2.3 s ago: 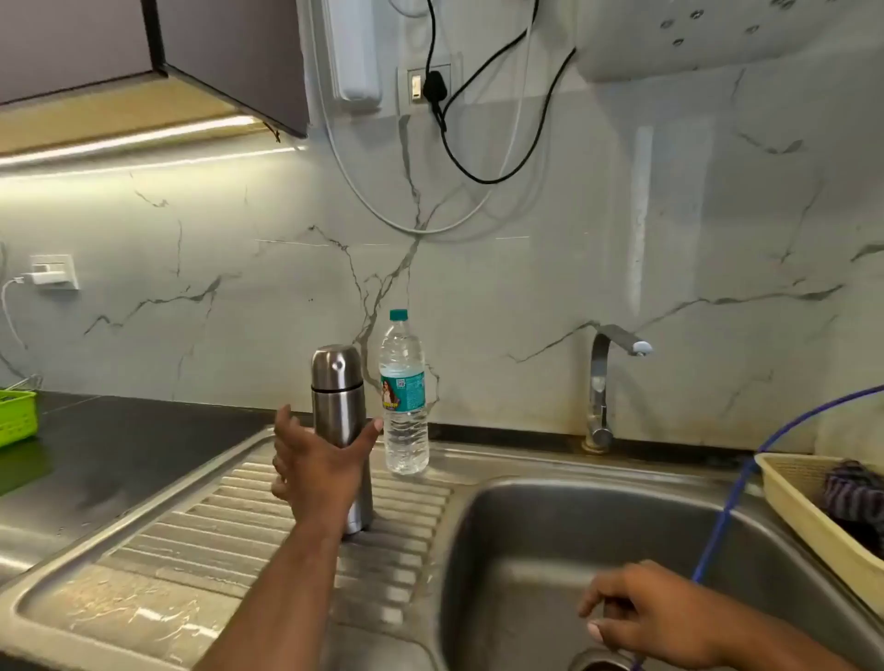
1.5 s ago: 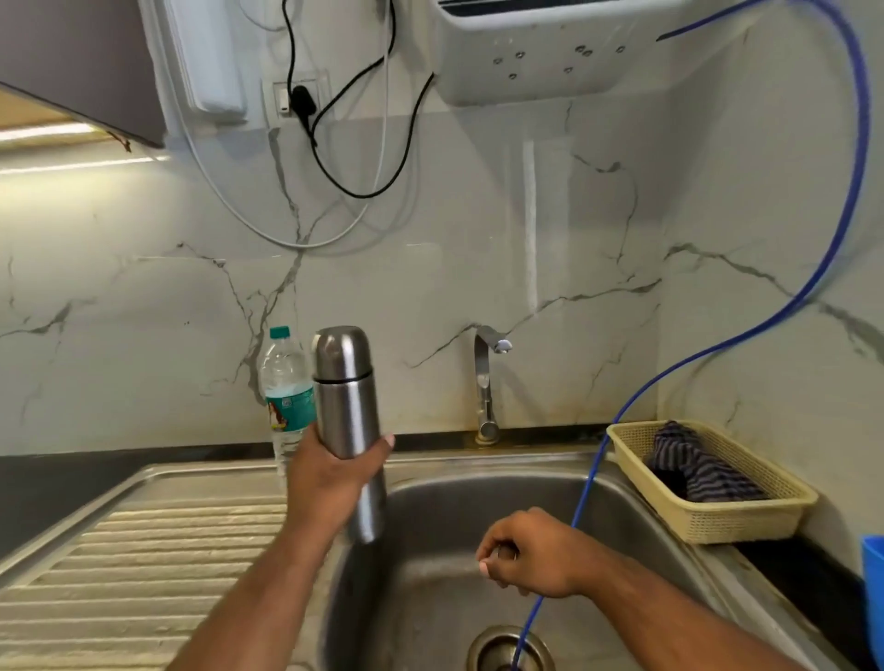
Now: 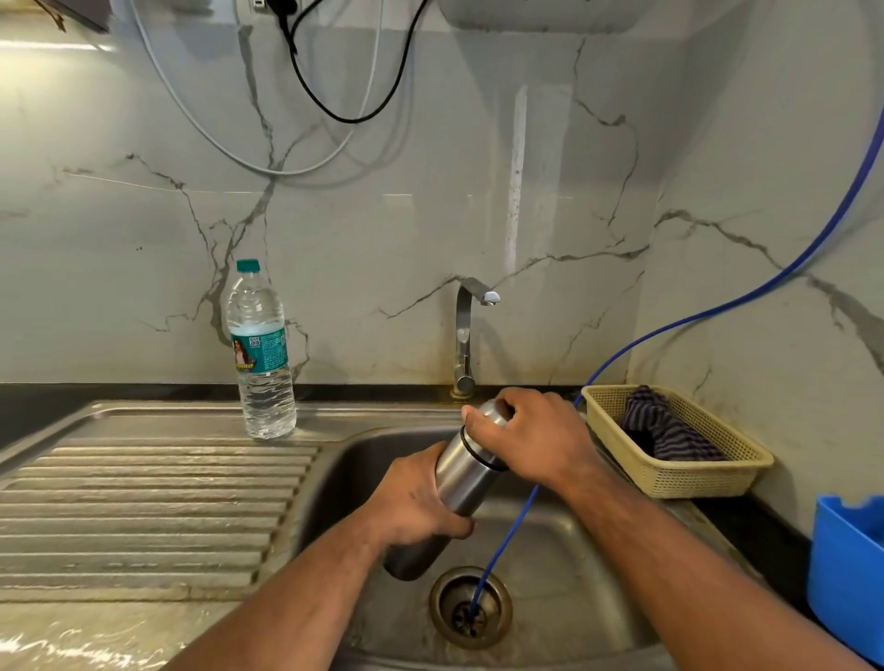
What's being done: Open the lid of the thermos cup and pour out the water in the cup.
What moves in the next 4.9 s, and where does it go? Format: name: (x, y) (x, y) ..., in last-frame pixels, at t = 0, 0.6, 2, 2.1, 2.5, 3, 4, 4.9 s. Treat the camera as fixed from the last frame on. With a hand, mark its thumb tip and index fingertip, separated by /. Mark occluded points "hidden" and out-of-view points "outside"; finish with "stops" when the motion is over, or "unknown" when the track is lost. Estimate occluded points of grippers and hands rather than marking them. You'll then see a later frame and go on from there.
stainless steel thermos body: (442, 505) (439, 539) (431, 515) (428, 514) (420, 510) (414, 501) (433, 514) (444, 534)
steel thermos cup lid: (489, 430) (475, 452) (494, 453) (488, 446) (513, 419) (531, 549) (538, 590) (538, 590)
black thermos stopper: hidden hidden hidden hidden (483, 444) (462, 423) (485, 441) (490, 444)
left hand: (475, 531)/(468, 462) (458, 571)/(470, 501) (457, 541)/(455, 473) (459, 536)/(453, 468) (450, 538)/(443, 469) (450, 521)/(427, 456) (468, 537)/(454, 471) (468, 566)/(476, 500)
right hand: (462, 406)/(493, 423) (454, 447)/(472, 441) (470, 449)/(489, 442) (475, 445)/(483, 418) (530, 454)/(489, 401) (539, 565)/(540, 534) (491, 399)/(489, 423) (463, 441)/(484, 451)

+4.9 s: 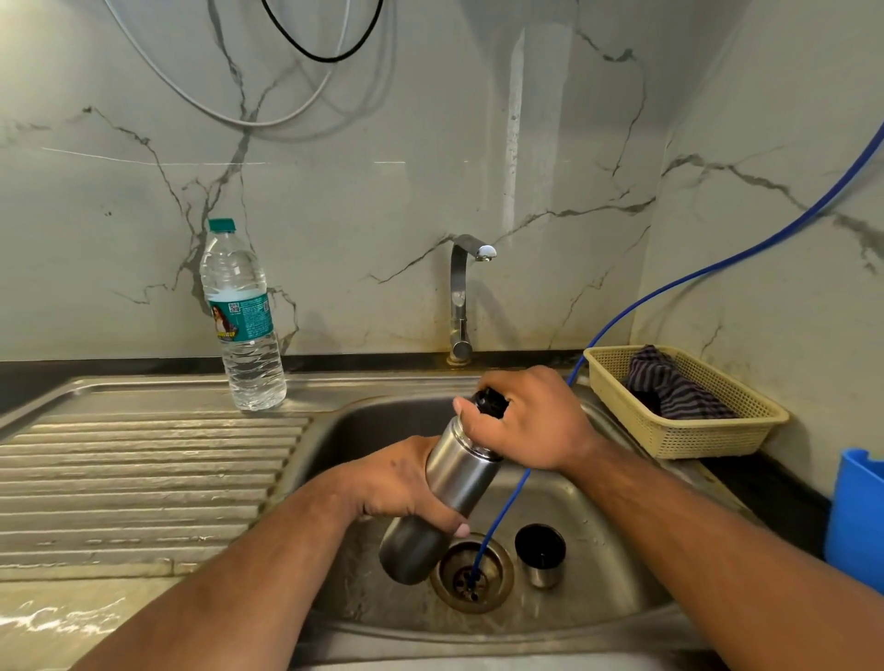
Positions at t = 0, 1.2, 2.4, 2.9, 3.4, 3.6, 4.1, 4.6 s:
stainless steel thermos body: (441, 501) (424, 501) (425, 497) (424, 501) (421, 502) (427, 494) (419, 492) (417, 498)
black thermos stopper: (488, 407) (490, 434) (482, 429) (493, 422) (487, 430) (486, 421) (483, 424) (484, 436)
left hand: (467, 533)/(474, 466) (451, 539)/(458, 468) (454, 528)/(453, 456) (453, 529)/(455, 458) (449, 531)/(455, 463) (455, 525)/(459, 454) (449, 521)/(453, 451) (446, 529)/(452, 459)
right hand: (458, 404)/(482, 415) (461, 450)/(450, 392) (484, 454)/(452, 406) (454, 430)/(481, 437) (434, 433)/(479, 434) (450, 435)/(465, 421) (442, 443)/(470, 432) (491, 464)/(454, 433)

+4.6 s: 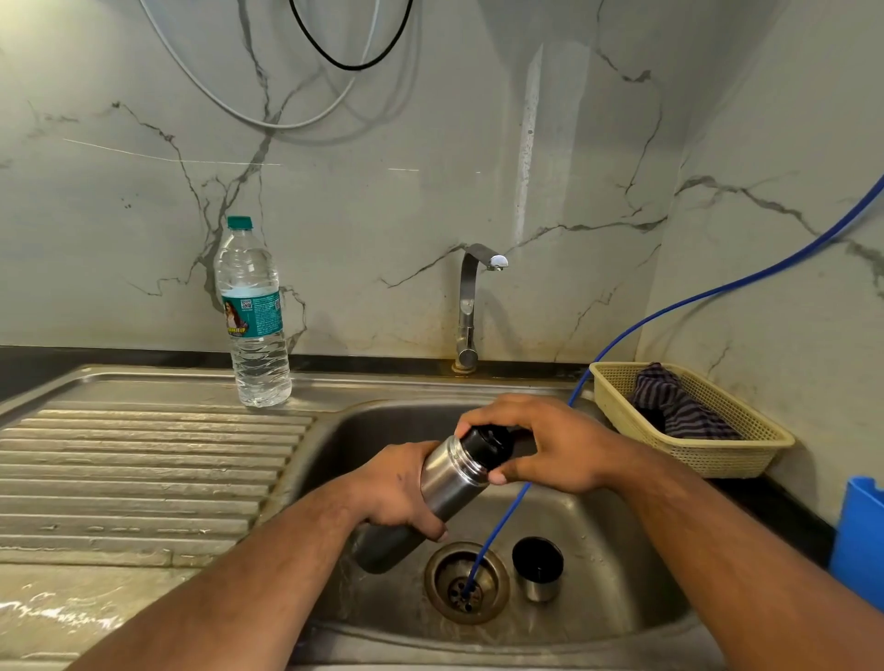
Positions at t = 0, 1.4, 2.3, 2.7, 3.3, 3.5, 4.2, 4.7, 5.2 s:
stainless steel thermos body: (417, 504) (418, 490) (478, 462) (527, 481) (532, 472) (531, 472) (524, 477) (524, 474) (524, 470)
black thermos stopper: (488, 444) (522, 628) (501, 631) stops
left hand: (445, 536)/(454, 466) (442, 525)/(435, 452) (488, 435)/(469, 421) (439, 464)/(416, 442) (428, 450)/(410, 446) (423, 432)/(408, 445) (413, 417)/(404, 449) (415, 422)/(405, 445) (418, 428)/(405, 443)
right hand: (494, 473)/(458, 439) (536, 615)/(531, 608) (457, 489)/(462, 409) (515, 514)/(505, 434) (534, 509)/(511, 428) (530, 508)/(508, 426) (524, 514)/(494, 434) (526, 510)/(494, 430) (529, 508)/(494, 427)

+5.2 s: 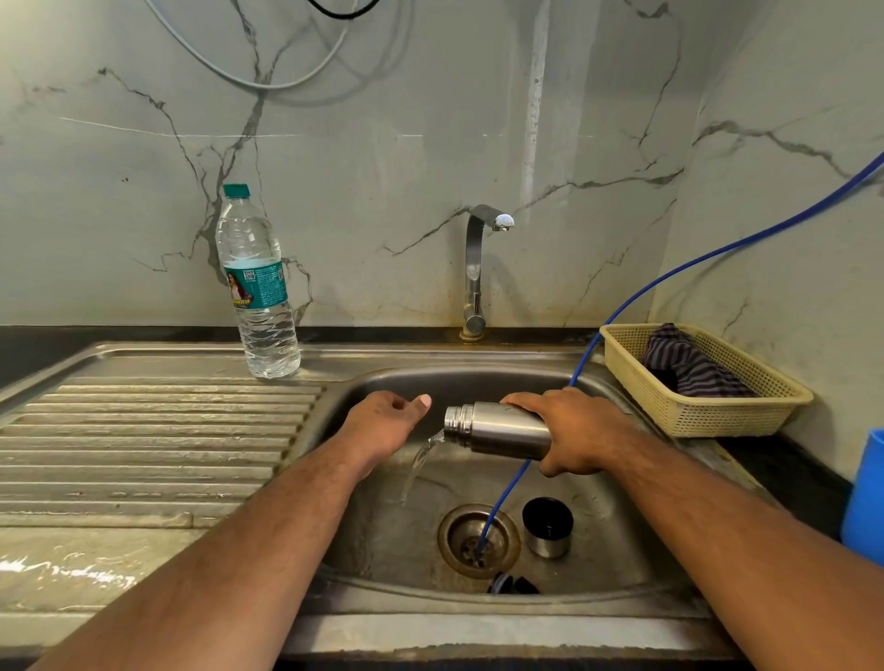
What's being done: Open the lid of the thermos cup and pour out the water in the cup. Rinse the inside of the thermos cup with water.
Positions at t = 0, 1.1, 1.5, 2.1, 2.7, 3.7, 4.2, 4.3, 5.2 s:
stainless steel thermos body: (533, 433) (540, 423) (542, 420) (541, 418) (545, 402) (503, 346) (478, 331) (477, 315) (475, 409)
left hand: (426, 393)/(414, 409) (429, 407)/(425, 413) (431, 414)/(426, 414) (432, 414)/(424, 411) (436, 425)/(423, 411) (481, 437)/(456, 382) (489, 414)/(460, 372) (484, 396)/(454, 355) (470, 493)/(467, 431)
right hand: (539, 469)/(502, 392) (541, 457)/(502, 384) (542, 452)/(502, 381) (543, 447)/(502, 377) (548, 423)/(499, 363) (522, 363)/(451, 356) (497, 351)/(418, 270) (460, 326)/(457, 189) (466, 369)/(486, 304)

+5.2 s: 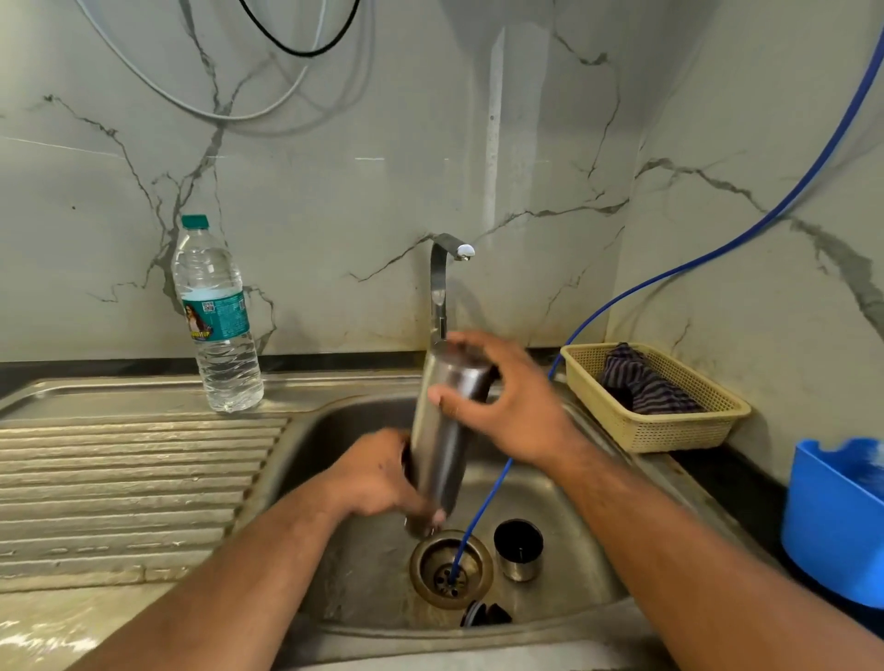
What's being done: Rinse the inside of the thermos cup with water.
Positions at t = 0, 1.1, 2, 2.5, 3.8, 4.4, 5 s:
stainless steel thermos body: (442, 436) (466, 390) (473, 425) (475, 428) stops
left hand: (440, 520)/(436, 457) (446, 417)/(413, 375) (450, 319)/(448, 315) (448, 317)/(453, 321) (446, 318)/(445, 319) (445, 253)/(465, 239) (440, 257)/(461, 235)
right hand: (432, 397)/(450, 332) (497, 373)/(510, 370) (452, 416)/(479, 396) (466, 407)/(486, 399) stops

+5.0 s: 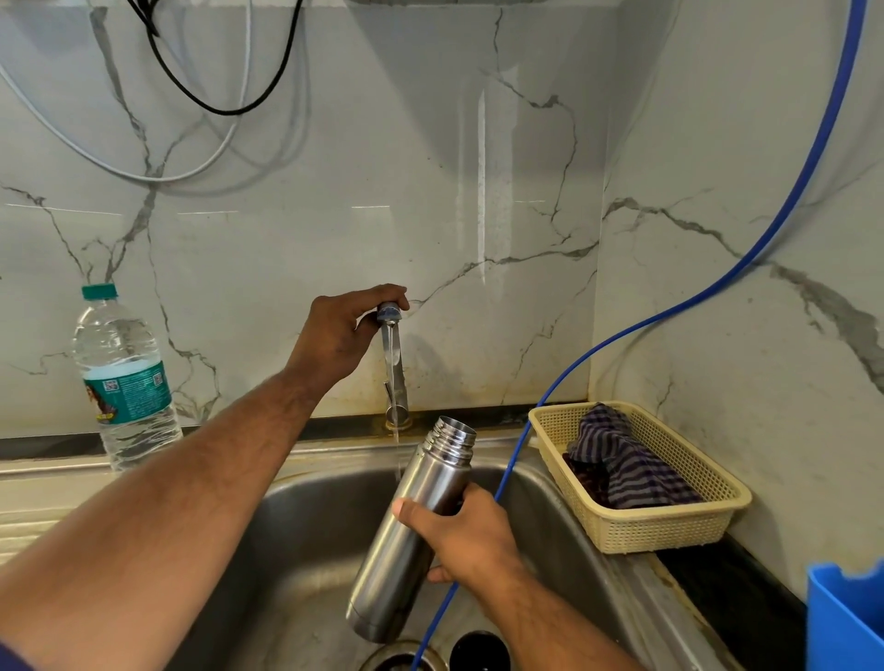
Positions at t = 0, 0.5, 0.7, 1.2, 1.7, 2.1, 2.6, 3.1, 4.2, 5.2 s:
stainless steel thermos body: (410, 530) (411, 526) (418, 505) (402, 449) (398, 430) (417, 445) (381, 448) (404, 506) (408, 494) (392, 436)
left hand: (378, 317)/(400, 292) (382, 381)/(370, 345) (412, 488)/(400, 482) (333, 443)/(352, 457) (341, 436)/(358, 464) (364, 455)/(348, 435) (354, 410)/(325, 385) (352, 393)/(355, 394) (375, 382)/(386, 374) (335, 423)/(310, 424)
right hand: (396, 503)/(428, 484) (398, 501)/(432, 486) (407, 479)/(436, 474) (411, 427)/(437, 435) (397, 443)/(415, 431) (406, 441)/(417, 448) (413, 438)/(452, 443) (365, 522)/(410, 484) (373, 505)/(415, 466) (421, 463)/(489, 420)

